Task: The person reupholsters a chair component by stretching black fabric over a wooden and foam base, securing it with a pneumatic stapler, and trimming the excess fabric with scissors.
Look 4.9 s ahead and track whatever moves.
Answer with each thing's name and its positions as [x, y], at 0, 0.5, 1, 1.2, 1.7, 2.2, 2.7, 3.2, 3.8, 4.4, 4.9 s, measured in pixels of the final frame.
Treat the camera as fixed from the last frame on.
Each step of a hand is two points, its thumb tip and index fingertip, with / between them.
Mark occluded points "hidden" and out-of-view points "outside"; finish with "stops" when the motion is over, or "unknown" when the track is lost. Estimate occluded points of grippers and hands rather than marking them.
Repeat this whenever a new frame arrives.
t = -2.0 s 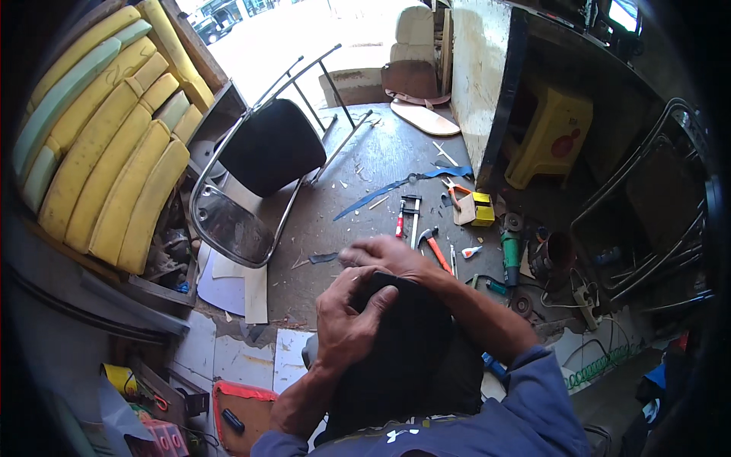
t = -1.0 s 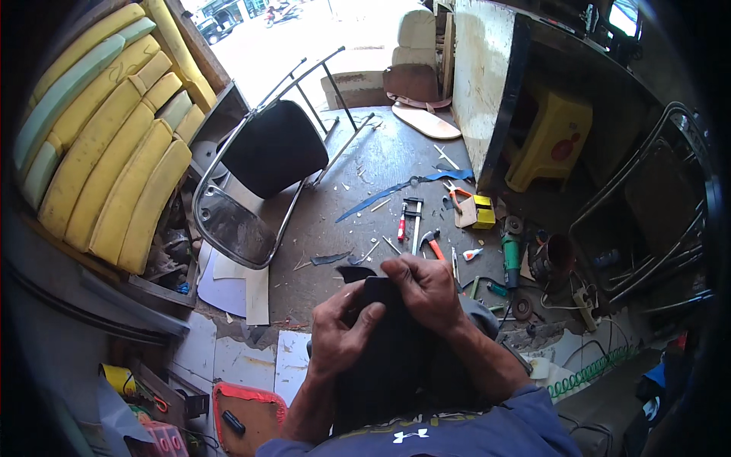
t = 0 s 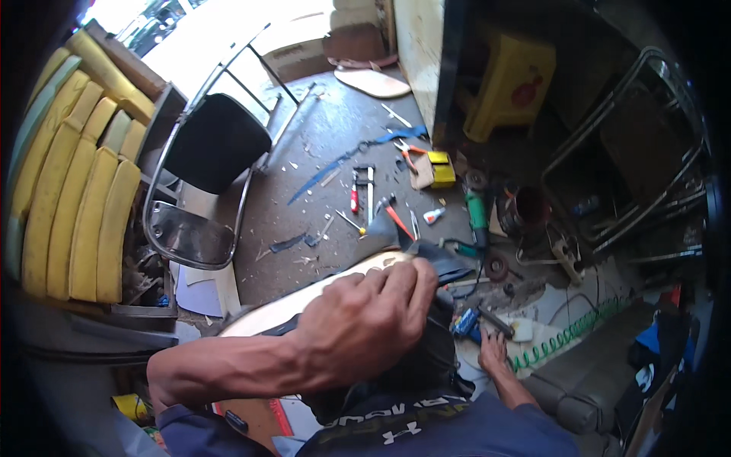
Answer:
wooden chair panel covered in black fabric: [337, 299] [330, 295] [310, 290] [308, 289] [310, 285] [312, 284] [305, 283] [306, 281] [208, 271] [335, 335] [342, 346]
blue pneumatic stapler: [472, 324] [486, 288] [468, 297] [466, 296] [488, 273] [480, 290] [454, 291] [490, 309] hidden hidden hidden
left hand: [396, 306]/[409, 282] [384, 316]/[389, 301] [382, 320]/[386, 304] [384, 321]/[388, 305] [399, 330]/[389, 310] [401, 313]/[395, 303] [392, 308]/[386, 306] [347, 300]/[338, 294] [112, 287]/[124, 255] [271, 256]/[298, 229] [299, 301]/[306, 299]
right hand: [484, 351]/[484, 328] [496, 314]/[493, 299] [468, 323]/[462, 304] [463, 323]/[459, 304] [487, 307]/[477, 288] [484, 313]/[483, 301] [465, 316]/[470, 303] [491, 327]/[496, 306] [332, 275]/[334, 235] [329, 280]/[331, 284] [299, 277]/[294, 274]

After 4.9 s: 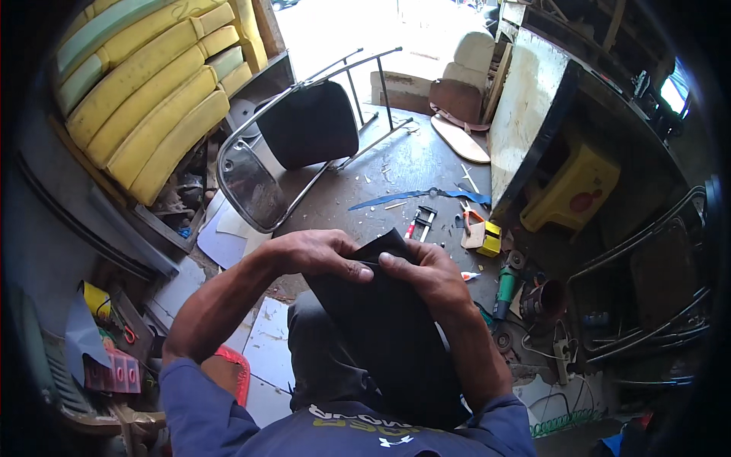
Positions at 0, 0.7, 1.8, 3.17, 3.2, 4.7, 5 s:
wooden chair panel covered in black fabric: [386, 334] [385, 341] [361, 353] [320, 296] [323, 292] [397, 244] [394, 242]
left hand: [373, 277]/[366, 283] [361, 296]/[352, 299] [330, 304]/[339, 314] [269, 243]/[281, 255] [278, 232]/[290, 245] [430, 317]/[422, 328] [427, 320]/[417, 329]
right hand: [385, 257]/[373, 256] [367, 259]/[357, 271] [402, 366]/[408, 320] [232, 347]/[249, 256] [255, 334]/[274, 245] [467, 374]/[475, 346] [463, 371]/[471, 346]

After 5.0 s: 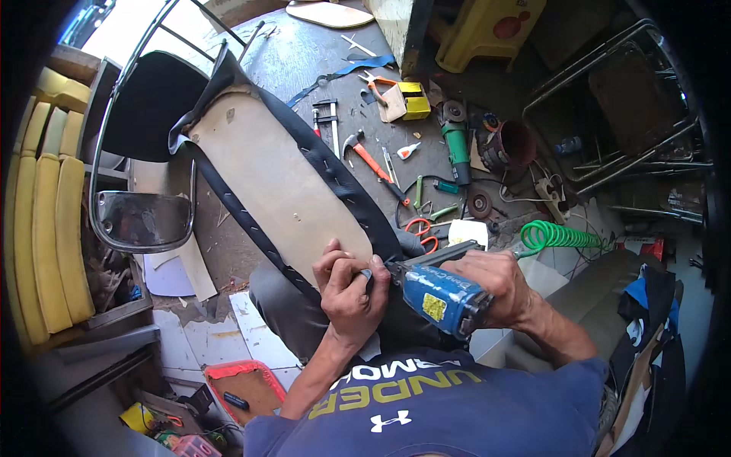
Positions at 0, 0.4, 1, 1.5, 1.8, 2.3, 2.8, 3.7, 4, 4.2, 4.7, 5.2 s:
wooden chair panel covered in black fabric: [286, 192] [288, 188] [290, 196] [290, 195] [287, 191] [284, 257] [340, 261] [349, 306] [349, 315] stops
blue pneumatic stapler: [441, 297] [435, 304] [424, 323] [449, 297] [441, 261] [469, 267] [486, 305] stops
left hand: [378, 261]/[373, 276] [375, 254]/[369, 266] [373, 250]/[365, 268] [375, 259]/[368, 273] [379, 264]/[371, 281] [238, 294]/[237, 287] [295, 355]/[297, 341] [362, 254]/[350, 238] [346, 255]/[346, 255] [337, 253]/[340, 221] [331, 234]/[335, 217] [346, 221]/[355, 243]
right hand: [451, 305]/[446, 273] [445, 313]/[444, 281] [437, 333]/[439, 303] [451, 319]/[455, 283] [453, 291]/[453, 248] [471, 283]/[477, 259] [425, 164]/[392, 154] [390, 249]/[374, 224] [393, 227]/[365, 211] [396, 236]/[361, 210] [379, 223]/[372, 192] [351, 222]/[372, 225]

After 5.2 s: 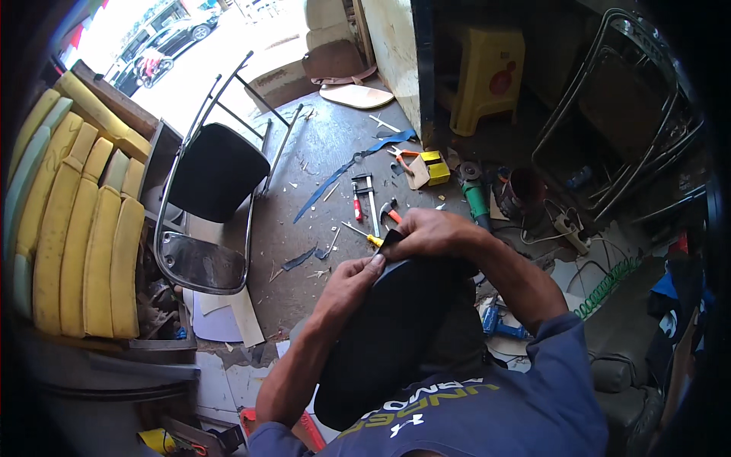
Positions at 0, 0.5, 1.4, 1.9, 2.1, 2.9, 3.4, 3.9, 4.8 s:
wooden chair panel covered in black fabric: [386, 337] [392, 336] [389, 333] [383, 335] [378, 356] [380, 326] [382, 333] [377, 332] [377, 328]
blue pneumatic stapler: [498, 319] [498, 319] [498, 319] [498, 319] [498, 319] [496, 322] [507, 276] [479, 305] [489, 304]
left hand: [380, 255]/[388, 275] [370, 269]/[382, 263] [359, 279]/[366, 282] [345, 268]/[360, 269] [353, 279]/[368, 279] [430, 314]/[434, 301] [425, 305]/[423, 305] [425, 304]/[422, 303] [418, 293]/[412, 296]
right hand: [383, 255]/[401, 261] [352, 282]/[381, 279] [344, 391]/[323, 371] [350, 405]/[309, 380] [356, 332]/[340, 295] [496, 336]/[503, 310] [510, 295]/[511, 283] [486, 306]/[472, 281] [483, 308]/[481, 281]

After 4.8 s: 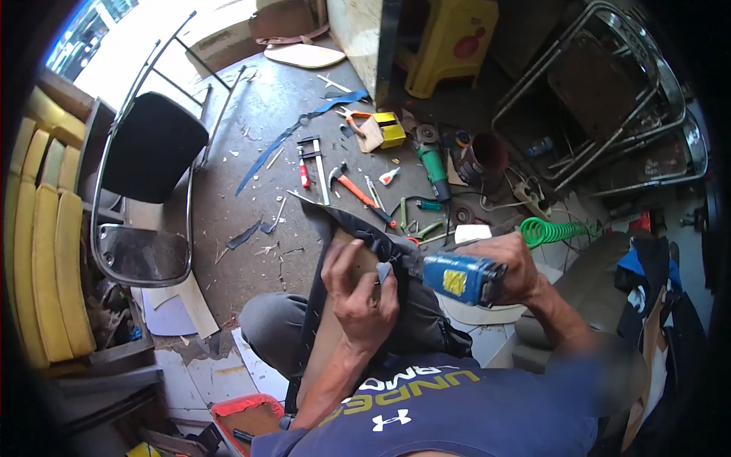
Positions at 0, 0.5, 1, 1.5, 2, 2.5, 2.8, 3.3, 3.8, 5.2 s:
wooden chair panel covered in black fabric: [343, 314] [340, 315] [339, 311] [357, 301] [345, 297] [343, 295] [339, 291] [341, 295] [339, 301] [248, 298]
blue pneumatic stapler: [459, 278] [446, 285] [450, 272] [488, 254] [478, 274] [456, 289] [463, 280] [442, 290] [438, 316] [468, 288]
left hand: [386, 271]/[379, 275] [383, 270]/[375, 275] [383, 271]/[376, 266] [403, 262]/[409, 252] [405, 297]/[393, 288] [372, 269]/[368, 266] [398, 284]/[389, 278] [383, 277]/[382, 270] [377, 275]/[382, 266] [232, 277]/[229, 244]
right hand: [461, 286]/[458, 257] [456, 295]/[453, 266] [460, 280]/[456, 253] [484, 271]/[491, 252] [477, 290]/[483, 264] [458, 300]/[459, 270] [461, 295]/[462, 261] [449, 301]/[450, 270] [446, 324]/[447, 297] [449, 265]/[452, 250]

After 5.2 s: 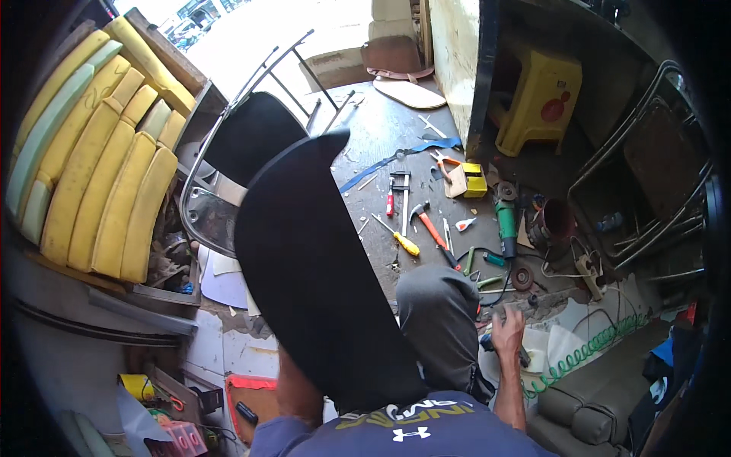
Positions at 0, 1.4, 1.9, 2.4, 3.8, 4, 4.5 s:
wooden chair panel covered in black fabric: [318, 280] [391, 299] [372, 322] [364, 328] [331, 321] [328, 329] [312, 308]
left hand: [312, 259]/[318, 234] [397, 226]/[372, 209] [356, 241]/[331, 209] [360, 249]/[348, 231] [325, 256]/[340, 244] [310, 272]/[324, 257] [286, 253]/[292, 229]
right hand: [498, 318]/[504, 305] [390, 226]/[369, 227] [371, 217]/[356, 196] [374, 266]/[366, 254] [348, 269]/[344, 264] [341, 277]/[343, 275] [437, 259]/[434, 257]

